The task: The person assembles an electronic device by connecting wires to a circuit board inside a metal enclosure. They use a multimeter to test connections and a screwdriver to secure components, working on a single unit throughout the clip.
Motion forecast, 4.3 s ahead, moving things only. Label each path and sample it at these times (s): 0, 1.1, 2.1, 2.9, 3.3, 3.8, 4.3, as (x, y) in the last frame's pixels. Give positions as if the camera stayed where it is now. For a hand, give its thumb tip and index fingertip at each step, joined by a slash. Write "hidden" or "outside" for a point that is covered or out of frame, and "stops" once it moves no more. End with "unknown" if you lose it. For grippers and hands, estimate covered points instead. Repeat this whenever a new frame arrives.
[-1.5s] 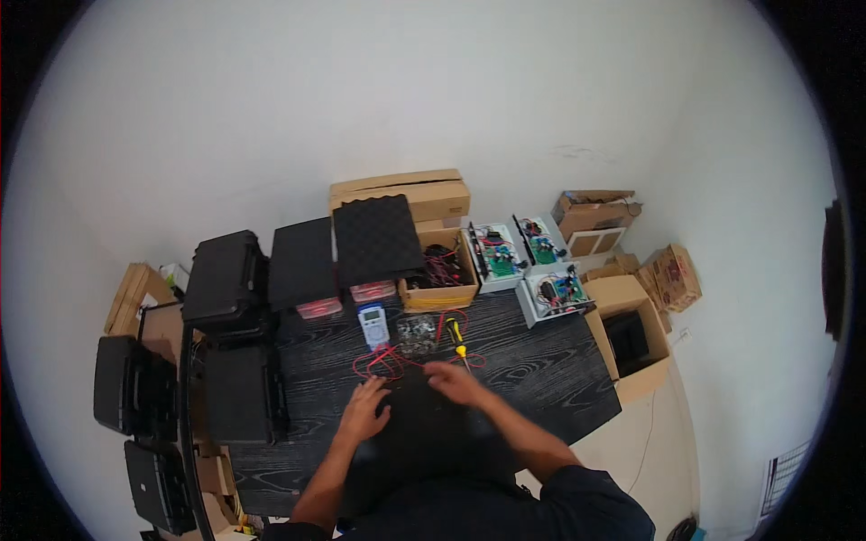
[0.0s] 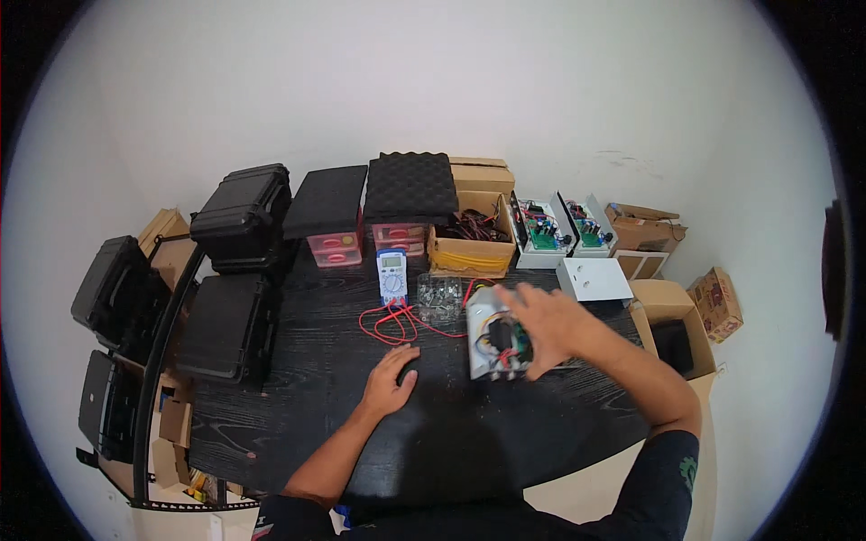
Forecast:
open metal enclosure with green circuit board: (514, 333) (438, 382) (435, 382) stops
left hand: (414, 372)/(416, 353) (392, 354)/(396, 344) (438, 401)/(420, 340) (432, 422)/(435, 344) (424, 335)/(414, 304) (407, 322)/(416, 324) (412, 328)/(416, 329)
right hand: (533, 369)/(502, 289) (428, 419)/(420, 350) (449, 305)/(450, 292) (442, 292)/(440, 290) (426, 319)/(425, 306) (436, 292)/(435, 286) (436, 294)/(434, 294)

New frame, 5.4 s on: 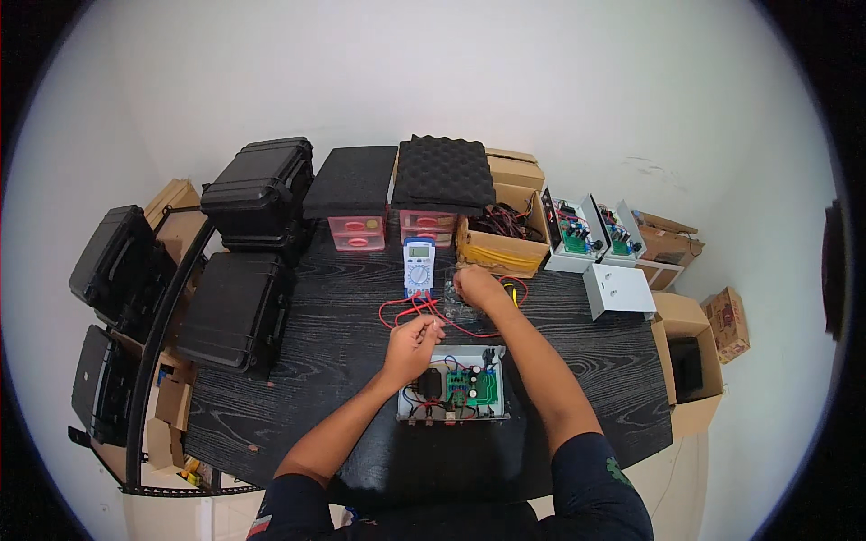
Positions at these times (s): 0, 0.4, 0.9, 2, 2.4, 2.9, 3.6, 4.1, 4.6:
left hand: (437, 324)/(441, 326) (436, 324)/(442, 323) (446, 333)/(445, 326) (455, 347)/(455, 340) (445, 352)/(450, 342) (428, 369)/(428, 363) (429, 375)/(430, 365) (422, 398)/(425, 370) (424, 389)/(426, 355)
right hand: (462, 286)/(460, 287) (462, 294)/(462, 289) (460, 328)/(456, 322) (466, 340)/(458, 338) (459, 345)/(453, 346) (454, 362)/(455, 351) (446, 385)/(446, 364) (438, 397)/(437, 371) (449, 430)/(441, 381)

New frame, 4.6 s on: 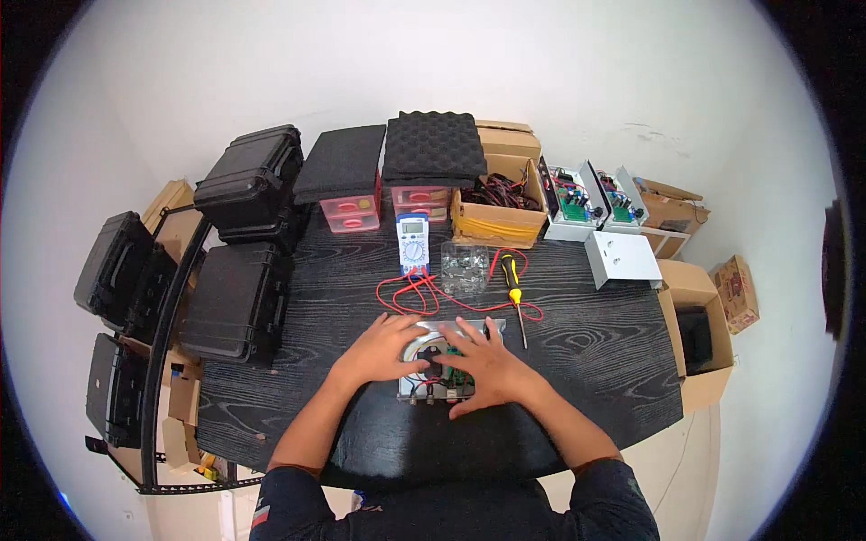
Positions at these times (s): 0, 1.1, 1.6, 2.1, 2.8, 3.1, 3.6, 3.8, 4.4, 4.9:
open metal enclosure with green circuit board: (452, 362) (429, 371) (425, 352) (433, 338) (441, 310) stops
left hand: (424, 367)/(426, 332) (439, 428)/(457, 413) (451, 395)/(459, 385) (436, 390)/(435, 373) (449, 368)/(444, 343) (445, 363)/(440, 342) (452, 348)/(449, 319) (447, 350)/(457, 326) stops
right hand: (451, 408)/(441, 358) (434, 364)/(424, 322) (442, 322)/(437, 287) (502, 372)/(526, 320) (447, 369)/(453, 332) (445, 368)/(451, 333) (448, 370)/(459, 329) (453, 365)/(460, 328) (478, 256)/(478, 255) (469, 253)/(471, 254)

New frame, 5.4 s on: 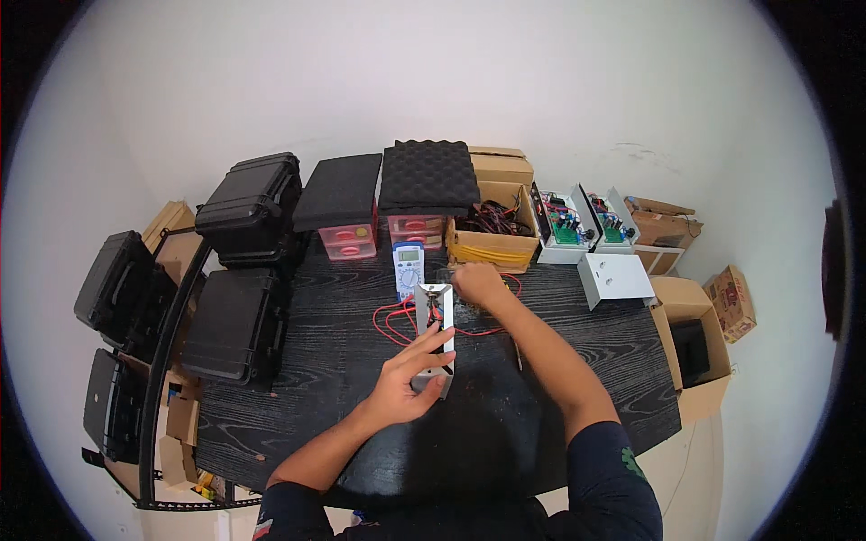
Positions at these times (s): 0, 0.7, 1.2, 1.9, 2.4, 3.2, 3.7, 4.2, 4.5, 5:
right hand: (460, 284)/(462, 285) (466, 278)/(465, 278) (480, 283)/(481, 280) (473, 283)/(475, 278) (465, 328)/(474, 325) (455, 366)/(464, 349) (455, 364)/(460, 345) (455, 366)/(462, 350) (464, 346)/(471, 337) (500, 312)/(496, 308)

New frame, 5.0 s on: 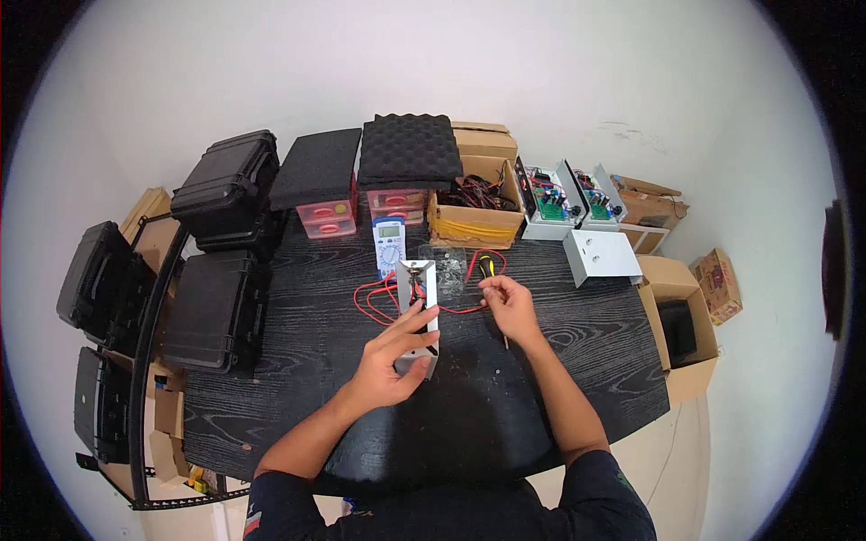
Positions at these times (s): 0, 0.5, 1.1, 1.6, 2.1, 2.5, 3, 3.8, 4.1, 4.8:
right hand: (484, 290)/(480, 285) (439, 344)/(440, 329) (440, 343)/(446, 327) (439, 341)/(442, 328) (443, 343)/(447, 328) (440, 343)/(440, 333) (440, 343)/(439, 333) (445, 351)/(442, 338) (444, 353)/(441, 341) (492, 362)/(490, 353)

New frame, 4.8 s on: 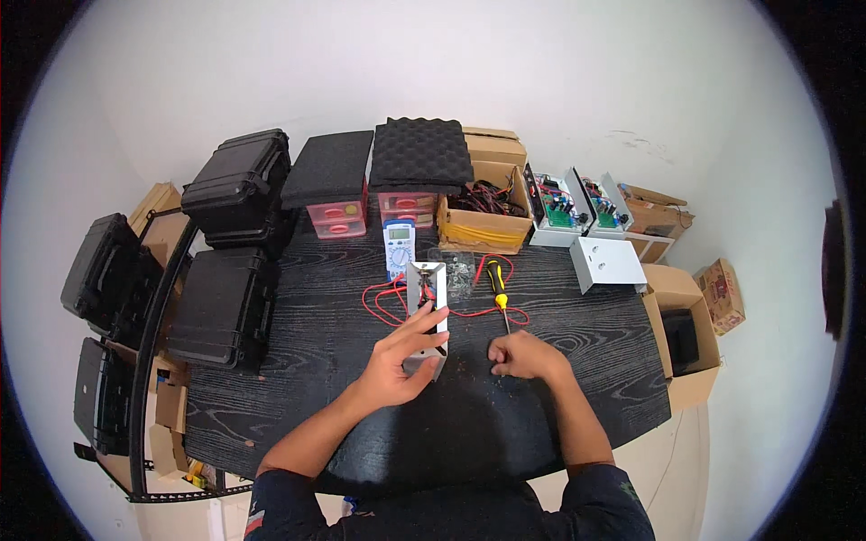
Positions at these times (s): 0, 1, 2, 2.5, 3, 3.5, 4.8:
open metal enclosure with green circuit board: (428, 319) (427, 319) (427, 320) (433, 319) (453, 335) (441, 368) (428, 363)
left hand: (432, 358)/(446, 336) (432, 358)/(445, 336) (432, 357)/(446, 335) (434, 365)/(436, 306) (455, 383)/(437, 283) (450, 408)/(464, 323) (415, 307)/(416, 315)
right hand: (497, 366)/(496, 357) (488, 300)/(492, 302) (451, 347)/(450, 340) (452, 339)/(455, 349) (522, 282)/(516, 285) (458, 265)/(458, 264) (435, 280)/(434, 276)

